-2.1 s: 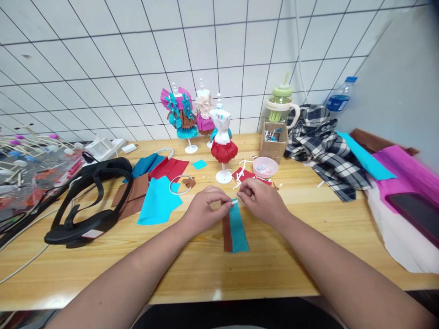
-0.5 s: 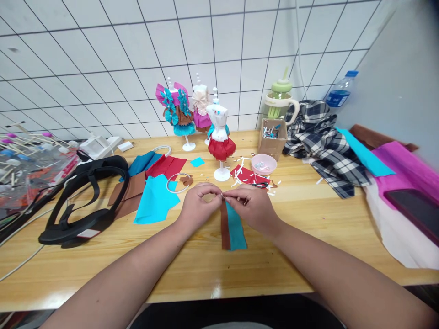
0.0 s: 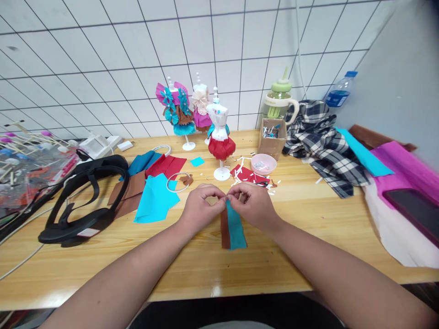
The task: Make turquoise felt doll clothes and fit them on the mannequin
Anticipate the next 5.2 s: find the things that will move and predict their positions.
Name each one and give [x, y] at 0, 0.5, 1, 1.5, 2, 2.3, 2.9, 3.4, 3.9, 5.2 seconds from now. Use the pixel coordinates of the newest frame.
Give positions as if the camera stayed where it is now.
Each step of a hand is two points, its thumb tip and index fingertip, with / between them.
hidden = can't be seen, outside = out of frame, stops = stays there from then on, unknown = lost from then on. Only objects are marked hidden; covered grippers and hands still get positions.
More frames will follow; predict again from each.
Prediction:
left hand: [225, 198]/[225, 201] [224, 195]/[226, 198] [225, 196]/[227, 199] [226, 197]/[227, 200] [227, 196]/[228, 199] [227, 198]/[228, 200] [228, 201]/[230, 202] [228, 198]/[229, 198] [227, 200]/[229, 191] [228, 197]/[228, 198]
right hand: [231, 197]/[229, 197] [257, 178]/[248, 166] [233, 193]/[229, 190] [253, 178]/[249, 174] [230, 195]/[229, 193] [231, 197]/[231, 198] [231, 200]/[231, 200] [234, 196]/[235, 199] [237, 198]/[232, 171] [231, 195]/[230, 196]

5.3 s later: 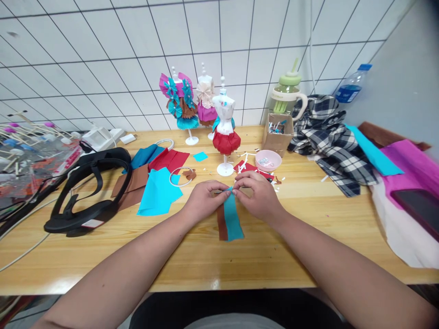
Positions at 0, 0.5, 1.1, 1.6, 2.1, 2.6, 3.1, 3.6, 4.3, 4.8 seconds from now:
turquoise and brown fabric strip: [230, 217] [230, 217] [231, 217] [231, 217] [231, 217] [235, 206] [231, 187] stops
left hand: [231, 192]/[231, 193] [233, 194]/[235, 193] [236, 193]/[232, 200] [235, 196]/[233, 197] [233, 193]/[232, 198] [226, 185]/[225, 177] [232, 211]/[230, 200] [228, 203]/[228, 206] [229, 203]/[228, 206] [228, 200]/[226, 200]
right hand: [236, 190]/[235, 190] [234, 193]/[233, 191] [237, 193]/[235, 190] [233, 191]/[236, 194] [235, 189]/[235, 192] [245, 180]/[245, 181] [235, 202]/[232, 204] [237, 205]/[234, 200] [241, 203]/[239, 204] [240, 201]/[239, 203]

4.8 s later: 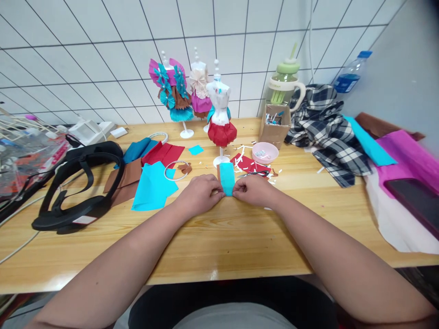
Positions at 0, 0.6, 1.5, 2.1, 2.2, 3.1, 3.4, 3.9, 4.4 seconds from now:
turquoise and brown fabric strip: [226, 178] [227, 178] [226, 178] [226, 177] [226, 177] [227, 179] [227, 179] [227, 182] [234, 213]
left hand: [224, 194]/[222, 194] [224, 194]/[221, 189] [223, 194]/[225, 196] [224, 193]/[226, 193] [223, 192]/[226, 193] [226, 192]/[228, 193] [226, 188]/[227, 189] [233, 199]/[232, 191] [198, 171]/[195, 173]
right hand: [236, 194]/[236, 196] [237, 191]/[239, 189] [236, 195]/[232, 192] [236, 192]/[233, 191] [235, 193]/[232, 189] [237, 191]/[231, 188] [235, 191]/[234, 191] [234, 191]/[236, 190] [240, 189]/[240, 190]

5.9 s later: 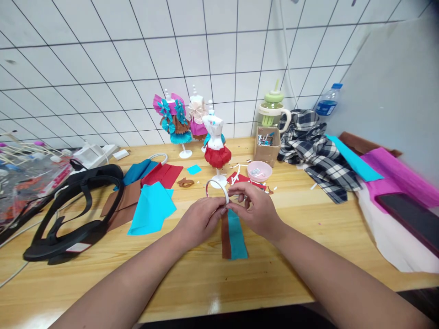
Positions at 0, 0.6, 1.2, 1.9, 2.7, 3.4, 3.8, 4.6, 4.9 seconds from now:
thin white tape roll: [217, 193] [216, 194] [216, 197] [212, 204] [212, 210] [184, 195] stops
small piece of white tape: hidden hidden hidden hidden [222, 206] [232, 195] [227, 204] [229, 201] [226, 204]
left hand: [225, 209]/[227, 213] [225, 212]/[227, 212] [224, 212]/[225, 215] [220, 209]/[219, 213] [220, 212]/[220, 222] [213, 196]/[214, 197] [227, 208]/[227, 211] [228, 206]/[233, 203] [226, 205]/[228, 206]
right hand: [227, 204]/[229, 193] [229, 206]/[231, 199] [228, 208]/[232, 203] [228, 206]/[229, 208] [226, 209]/[226, 215] [230, 202]/[232, 203] [227, 206]/[229, 207] [233, 200]/[230, 200] [230, 204]/[228, 204]

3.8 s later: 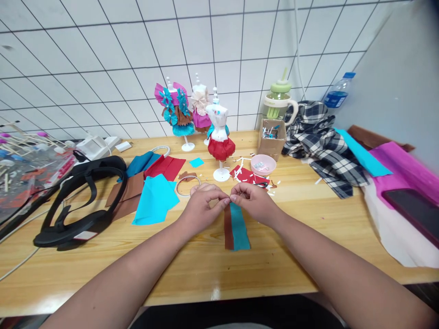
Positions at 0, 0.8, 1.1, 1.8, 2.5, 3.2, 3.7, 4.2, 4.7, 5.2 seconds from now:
left hand: [230, 200]/[230, 203] [231, 198]/[236, 195] [229, 197]/[231, 198] [221, 196]/[226, 199] [227, 199]/[230, 202] stops
right hand: [230, 198]/[232, 199] [236, 192]/[233, 193] [233, 196]/[231, 197] [229, 198]/[224, 197] [233, 198]/[233, 199] [250, 183]/[241, 177] [249, 181]/[241, 174] [231, 197]/[230, 195] [252, 183]/[247, 175] [236, 193]/[233, 189]

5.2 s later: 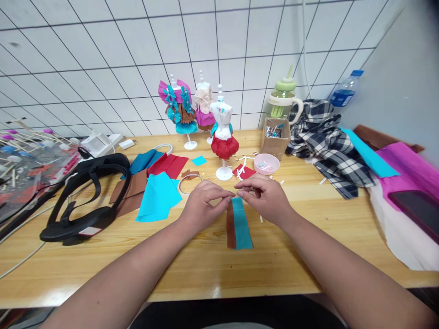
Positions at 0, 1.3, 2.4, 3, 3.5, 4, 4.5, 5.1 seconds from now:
turquoise and brown fabric strip: [239, 224] [239, 224] [227, 216] [230, 217] [227, 214] [230, 215] stops
right hand: [240, 191]/[236, 188] [242, 200]/[233, 176] [237, 196]/[234, 193] [236, 197]/[234, 197] [236, 193]/[234, 186] [236, 196]/[236, 195] stops

